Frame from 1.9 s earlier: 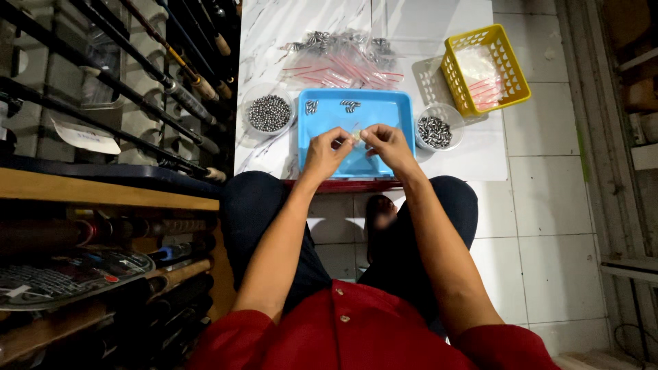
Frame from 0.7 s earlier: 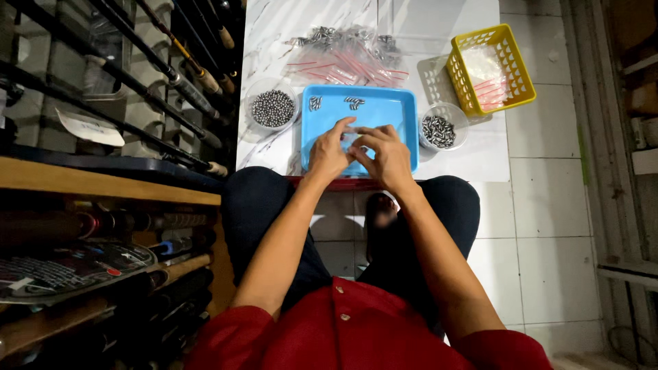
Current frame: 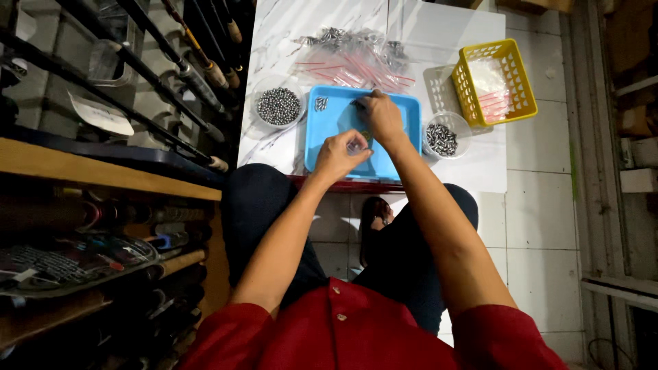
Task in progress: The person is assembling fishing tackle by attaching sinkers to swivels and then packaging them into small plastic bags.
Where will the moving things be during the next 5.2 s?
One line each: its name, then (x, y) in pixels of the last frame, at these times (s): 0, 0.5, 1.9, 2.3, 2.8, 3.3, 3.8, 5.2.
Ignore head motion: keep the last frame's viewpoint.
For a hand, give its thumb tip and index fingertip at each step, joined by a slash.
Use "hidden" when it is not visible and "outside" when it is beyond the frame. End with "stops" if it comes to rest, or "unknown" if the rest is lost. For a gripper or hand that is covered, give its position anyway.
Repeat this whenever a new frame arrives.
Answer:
small batch of metal sinkers: (361, 104) (366, 111) (371, 119) (366, 116) (362, 126) (352, 141) (351, 142) (348, 138)
left hand: (369, 156)/(364, 147) (371, 149)/(362, 140) (372, 149)/(365, 142) (373, 149)/(366, 144) (373, 148)/(365, 141) (373, 148)/(366, 142) (370, 147)/(364, 142) (367, 143)/(360, 138)
right hand: (362, 113)/(358, 104) (368, 117)/(366, 114) (377, 129)/(379, 124) (370, 122)/(371, 118) (363, 129)/(361, 121) (359, 120)/(360, 112) (359, 123)/(359, 119) (361, 124)/(355, 120)

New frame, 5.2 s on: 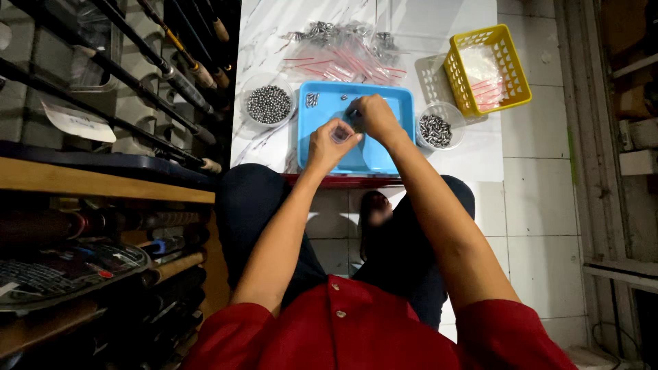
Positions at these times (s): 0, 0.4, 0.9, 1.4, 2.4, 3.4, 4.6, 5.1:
small batch of metal sinkers: (340, 134) (340, 135) (340, 133) (340, 135) (338, 134) (339, 133) (343, 148) (345, 146)
left hand: (360, 138)/(353, 133) (359, 139)/(353, 134) (359, 135)/(351, 131) (360, 138)/(353, 133) (354, 137)/(349, 133) (359, 138)/(352, 132) (354, 123)/(354, 124) (348, 123)/(348, 123)
right hand: (354, 118)/(348, 115) (351, 121)/(351, 116) (354, 107)/(350, 100) (357, 100)/(345, 103) (349, 112)/(350, 109) (355, 121)/(357, 115) (366, 125)/(368, 121) (358, 129)/(360, 126)

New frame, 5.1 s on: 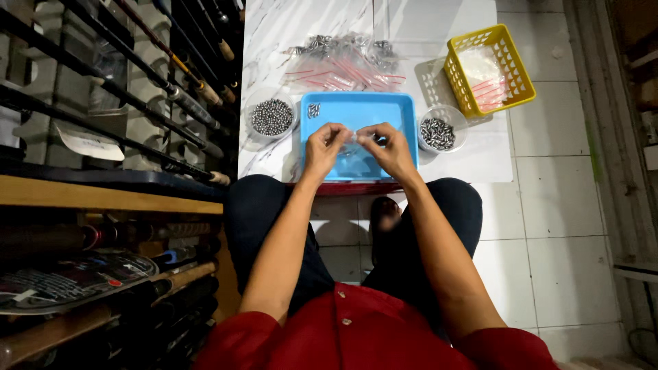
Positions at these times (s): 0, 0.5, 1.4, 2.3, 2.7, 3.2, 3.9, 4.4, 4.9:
small clear zip bag: (351, 145) (351, 145) (319, 53) hidden hidden hidden hidden hidden hidden
small clear zip bag: hidden hidden hidden (482, 85) (504, 57) (357, 142) stops
left hand: (349, 131)/(349, 131) (346, 130)/(346, 130) (335, 130)/(344, 129) (350, 146)/(354, 141) (351, 146)/(351, 133) (360, 155)/(358, 126) (371, 163)/(363, 126) (353, 151)/(359, 131) (360, 158)/(360, 132)
right hand: (358, 136)/(360, 134) (359, 137)/(363, 135) (330, 43)/(323, 39) (483, 76)/(492, 70) (510, 64)/(509, 56) (358, 145)/(360, 139) (356, 146)/(364, 148) (363, 141)/(365, 137) (358, 144)/(369, 142)

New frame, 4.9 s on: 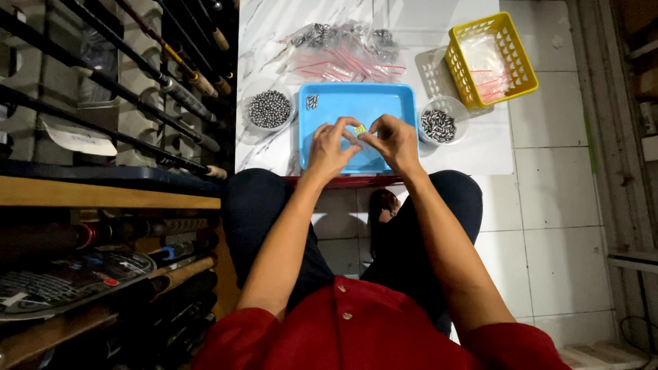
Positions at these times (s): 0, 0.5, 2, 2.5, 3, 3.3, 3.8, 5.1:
small clear zip bag: (357, 139) (352, 138) (359, 161) (351, 148) (344, 133) (341, 137) (332, 131) (337, 132)
small batch of metal sinkers: (311, 102) (311, 102) (321, 105) (360, 119) (352, 124) hidden hidden hidden
left hand: (361, 151)/(361, 125) (357, 140)/(350, 121) (369, 171)/(362, 167) (367, 162)/(364, 151) (364, 143)/(355, 135) (362, 141)/(350, 133) (351, 129)/(342, 126) (355, 134)/(346, 130)
right hand: (360, 137)/(371, 135) (357, 133)/(363, 128) (322, 112)/(320, 108) (361, 128)/(358, 123) (356, 129)/(349, 119) (347, 136)/(340, 131) (362, 136)/(359, 122) (347, 124)/(342, 117)

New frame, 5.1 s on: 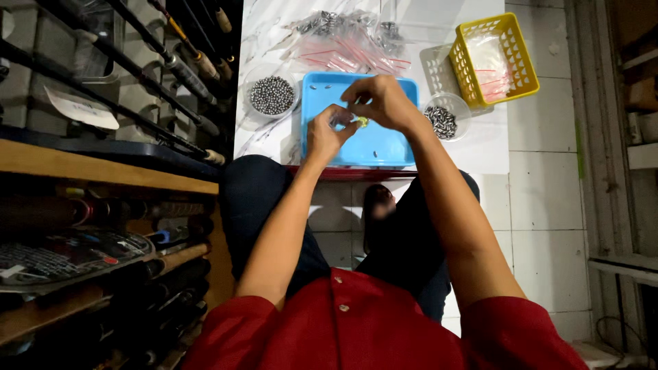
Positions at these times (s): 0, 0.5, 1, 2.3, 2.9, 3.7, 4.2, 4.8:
small clear zip bag: (339, 121) (339, 123) (338, 123) (354, 143) (345, 125) (363, 135) stops
left hand: (358, 124)/(349, 120) (357, 123)/(350, 119) (358, 126)/(351, 120) (365, 147)/(357, 148) (366, 132)/(356, 125) (361, 130)/(362, 122) (358, 120)/(357, 120) (363, 125)/(360, 124)
right hand: (350, 113)/(347, 106) (370, 130)/(372, 126) (372, 151)/(373, 147) (316, 89)/(313, 88) (350, 110)/(350, 104) (371, 130)/(373, 119) (368, 129)/(372, 129) (363, 133)/(365, 129)

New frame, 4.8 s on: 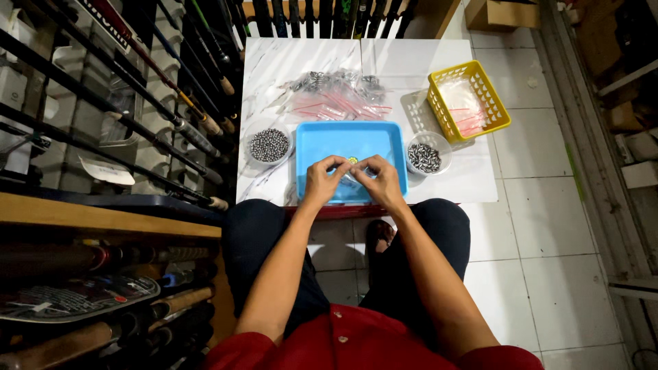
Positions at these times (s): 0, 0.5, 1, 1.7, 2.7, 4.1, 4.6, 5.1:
small clear zip bag: (350, 176) (347, 172) (362, 156) hidden hidden hidden hidden hidden
small batch of metal sinkers: (350, 180) (346, 179) (359, 169) hidden hidden hidden hidden hidden
handful of metal sinkers: hidden hidden hidden hidden hidden hidden (424, 150) (356, 169)
left hand: (351, 165)/(349, 164) (342, 159)/(341, 161) (335, 155)/(338, 154) (347, 172)/(349, 167) (361, 200)/(359, 190) (363, 193)/(361, 187) (371, 155)/(379, 153) (352, 135)/(359, 142)
right hand: (352, 172)/(354, 168) (359, 168)/(362, 167) (370, 145)/(370, 143) (464, 104)/(458, 95) (408, 153)/(410, 148) (415, 159)/(414, 152) (426, 154)/(425, 154) (359, 175)/(351, 168)

